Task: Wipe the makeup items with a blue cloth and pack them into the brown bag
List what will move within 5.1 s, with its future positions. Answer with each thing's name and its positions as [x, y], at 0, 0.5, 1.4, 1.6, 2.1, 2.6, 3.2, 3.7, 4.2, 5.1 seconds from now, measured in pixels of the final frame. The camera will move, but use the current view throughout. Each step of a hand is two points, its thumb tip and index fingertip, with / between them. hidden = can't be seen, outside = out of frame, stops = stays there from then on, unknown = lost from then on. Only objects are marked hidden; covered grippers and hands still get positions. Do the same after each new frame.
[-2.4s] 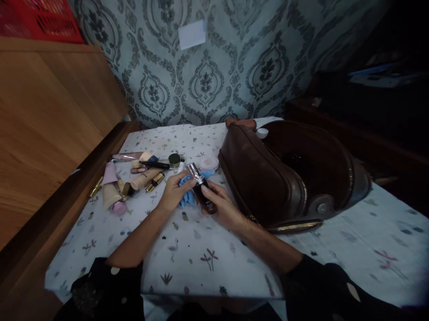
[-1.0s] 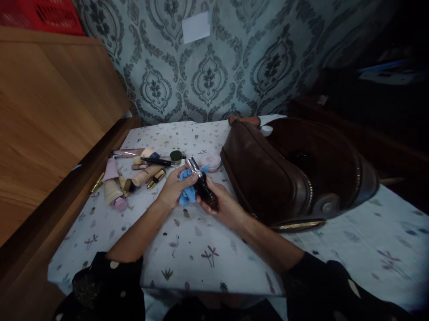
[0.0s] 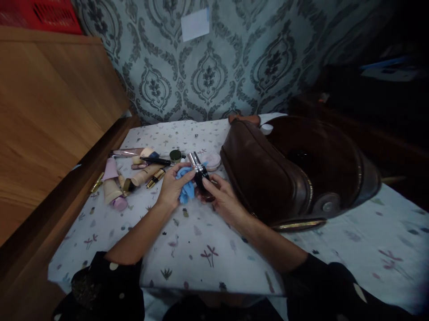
dark bottle with silver cap: [202, 177] [206, 175] [199, 181] [197, 179] [193, 181] [193, 181] [196, 179] [193, 177] stops
blue cloth: [187, 185] [190, 183] [186, 192] [185, 191] [183, 189] [180, 189] [182, 189] [179, 186] stops
left hand: [198, 171]/[191, 166] [198, 176]/[196, 173] [197, 172]/[196, 169] [196, 171]/[191, 170] [192, 167]/[187, 169] [188, 163]/[183, 166] [189, 165]/[184, 169] [185, 163]/[181, 168] [187, 162]/[181, 169] [187, 168]/[187, 165]
right hand: [201, 178]/[203, 184] [198, 185]/[204, 176] [194, 191]/[198, 178] [196, 188]/[196, 177] [196, 181]/[196, 190] [193, 189]/[201, 182] [195, 188]/[199, 181] [196, 184]/[195, 180] [196, 185]/[197, 176] [198, 181]/[199, 183]

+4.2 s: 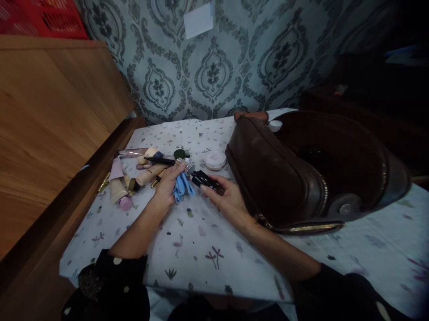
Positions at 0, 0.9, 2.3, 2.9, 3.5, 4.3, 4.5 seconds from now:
dark bottle with silver cap: [198, 177] [195, 176] [194, 177] [198, 174] [204, 189] [205, 187] [212, 181]
blue cloth: [182, 186] [180, 187] [178, 188] [188, 194] [182, 203] [185, 190] [202, 180]
left hand: [190, 162]/[185, 169] [190, 167]/[191, 165] [189, 168]/[191, 165] [204, 184]/[203, 171] [204, 202]/[209, 192] [191, 165]/[189, 169] [208, 178]/[203, 170]
right hand: [200, 185]/[201, 176] [202, 181]/[203, 183] [199, 182]/[201, 186] [207, 176]/[208, 184] [208, 175]/[208, 179] [203, 180]/[206, 180] [199, 183]/[205, 184]

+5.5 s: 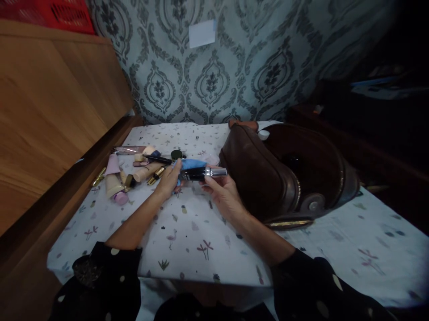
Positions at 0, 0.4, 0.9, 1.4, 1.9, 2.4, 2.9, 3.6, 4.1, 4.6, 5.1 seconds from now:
dark bottle with silver cap: [203, 173] [206, 176] [215, 178] [211, 182] [216, 181] [208, 178] [209, 185] [219, 181] [212, 182] [214, 181] [207, 198]
blue cloth: [190, 166] [196, 168] [201, 173] [205, 175] [209, 177] [199, 176] [190, 183] [195, 180] [196, 177] [206, 175] [215, 175]
left hand: [183, 156]/[183, 174] [190, 159]/[187, 176] [197, 169]/[197, 180] unknown
right hand: [204, 176]/[208, 169] [203, 178]/[210, 173] [204, 183]/[209, 174] [203, 193]/[202, 176] [209, 178]/[208, 178] [208, 177]/[204, 179] [202, 190]/[208, 184] [218, 178]/[215, 178] [208, 188]/[208, 175] [206, 182]/[209, 179] [201, 192]/[204, 193]

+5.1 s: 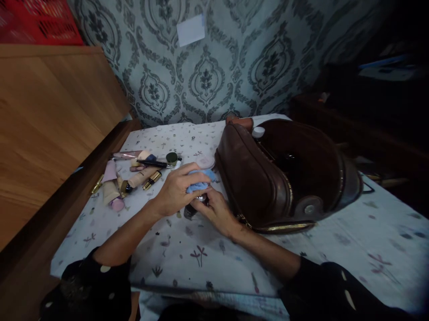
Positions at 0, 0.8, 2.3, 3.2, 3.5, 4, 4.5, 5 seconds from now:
dark bottle with silver cap: [196, 203] [205, 193] [326, 168] [304, 175] stops
blue cloth: [200, 181] [182, 201] [175, 192] [175, 192] [175, 192] [175, 192] [175, 192] [182, 186]
left hand: [211, 186]/[211, 184] [197, 215]/[198, 203] [257, 210]/[290, 206] [254, 215]/[288, 208] [255, 212]/[290, 205] [252, 211]/[290, 206] [228, 215]/[251, 202] [178, 186]/[182, 181]
right hand: [190, 197]/[195, 198] [196, 193]/[204, 193] [323, 173]/[324, 163] [312, 168]/[316, 167] [308, 168]/[315, 169] [313, 174]/[299, 154] [284, 227]/[295, 241] [186, 199]/[185, 194]

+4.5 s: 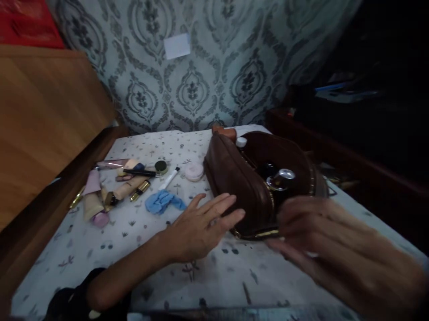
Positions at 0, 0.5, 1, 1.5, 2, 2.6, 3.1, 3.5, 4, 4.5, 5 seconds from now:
blue cloth: [163, 202] [171, 197] [156, 200] [153, 192] [170, 187] [159, 179] [151, 173] [145, 168] [160, 178] [177, 189] [169, 192]
white tube with black cap: [170, 178] [170, 178] [173, 184] [176, 188] [175, 194] [178, 192] [178, 188] [174, 189] [176, 189] stops
left hand: [218, 225]/[239, 211] [168, 196]/[171, 191] [162, 196]/[162, 196] [156, 184]/[154, 180] [168, 187]/[170, 185] [170, 198]/[174, 193] [156, 185]/[158, 182] [148, 181]/[150, 173] [171, 189]/[176, 180] [175, 193]/[180, 185] [167, 192]/[175, 186]
right hand: [270, 238]/[279, 250] [176, 210]/[174, 205] [181, 185]/[188, 180] [186, 186]/[186, 186] [183, 192]/[180, 190] [183, 188]/[184, 187] [187, 185]/[190, 186] [184, 189]/[186, 187] [184, 191]/[185, 189] [190, 190]/[186, 186] [189, 185]/[191, 185]

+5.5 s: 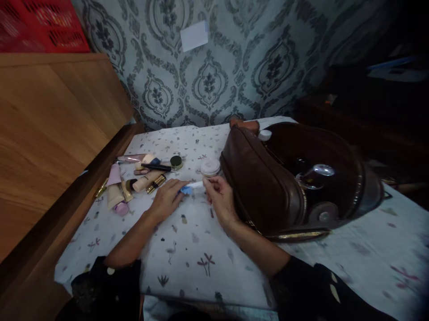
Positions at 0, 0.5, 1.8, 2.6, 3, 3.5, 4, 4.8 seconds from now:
blue cloth: [186, 190] [177, 186] [166, 195] [168, 193] [165, 194] [166, 194] [164, 193] [165, 196]
white tube with black cap: [195, 185] [199, 190] [186, 197] [186, 198] [188, 198] [183, 194] [185, 196] [184, 199]
left hand: [185, 191]/[189, 184] [181, 177]/[186, 173] [178, 189]/[176, 186] [175, 186]/[176, 184] [175, 186]/[180, 180] [176, 185]/[176, 185] [173, 183]/[175, 181] [175, 185]/[175, 182]
right hand: [202, 178]/[206, 182] [192, 184]/[195, 192] [181, 196]/[184, 207] [183, 194]/[189, 203] [185, 191]/[185, 207] [182, 194]/[189, 204] [187, 192]/[193, 205] [181, 197]/[184, 202]

